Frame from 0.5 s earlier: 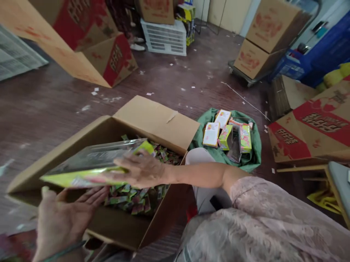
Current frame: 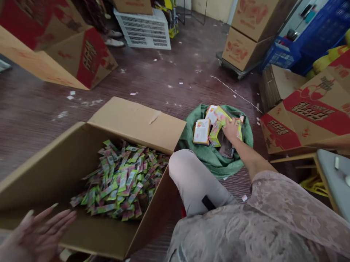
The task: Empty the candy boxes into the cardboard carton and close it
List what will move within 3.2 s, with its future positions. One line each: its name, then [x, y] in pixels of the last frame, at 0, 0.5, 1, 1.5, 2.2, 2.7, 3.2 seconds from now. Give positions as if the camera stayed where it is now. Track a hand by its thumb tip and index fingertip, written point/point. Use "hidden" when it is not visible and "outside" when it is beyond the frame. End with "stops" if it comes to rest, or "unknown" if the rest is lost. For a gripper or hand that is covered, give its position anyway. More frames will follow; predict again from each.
green and pink lime candy box: [225, 122] [223, 140] stops
orange-pink candy box: hidden outside outside outside outside [60, 257] [79, 239]

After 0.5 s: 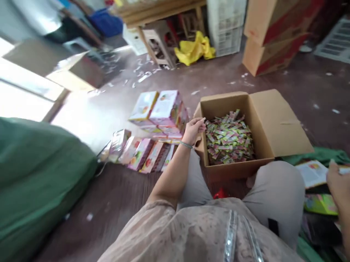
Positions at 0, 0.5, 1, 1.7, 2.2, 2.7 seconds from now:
orange-pink candy box: [154, 157] [154, 157] [163, 160] [210, 122] [204, 139] [210, 140]
left hand: [205, 118]/[202, 121] [157, 152]/[149, 154] [163, 163]/[157, 164] [206, 135]/[196, 124] [201, 134]/[200, 133] [204, 133]/[202, 135]

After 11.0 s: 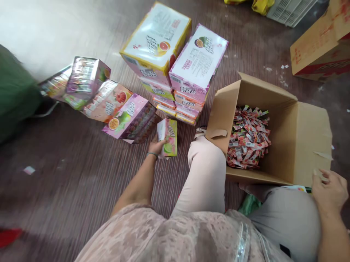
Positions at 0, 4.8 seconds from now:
green and pink lime candy box: [167, 137] [271, 124]
right hand: [313, 173]/[317, 169] [291, 136]/[284, 129]

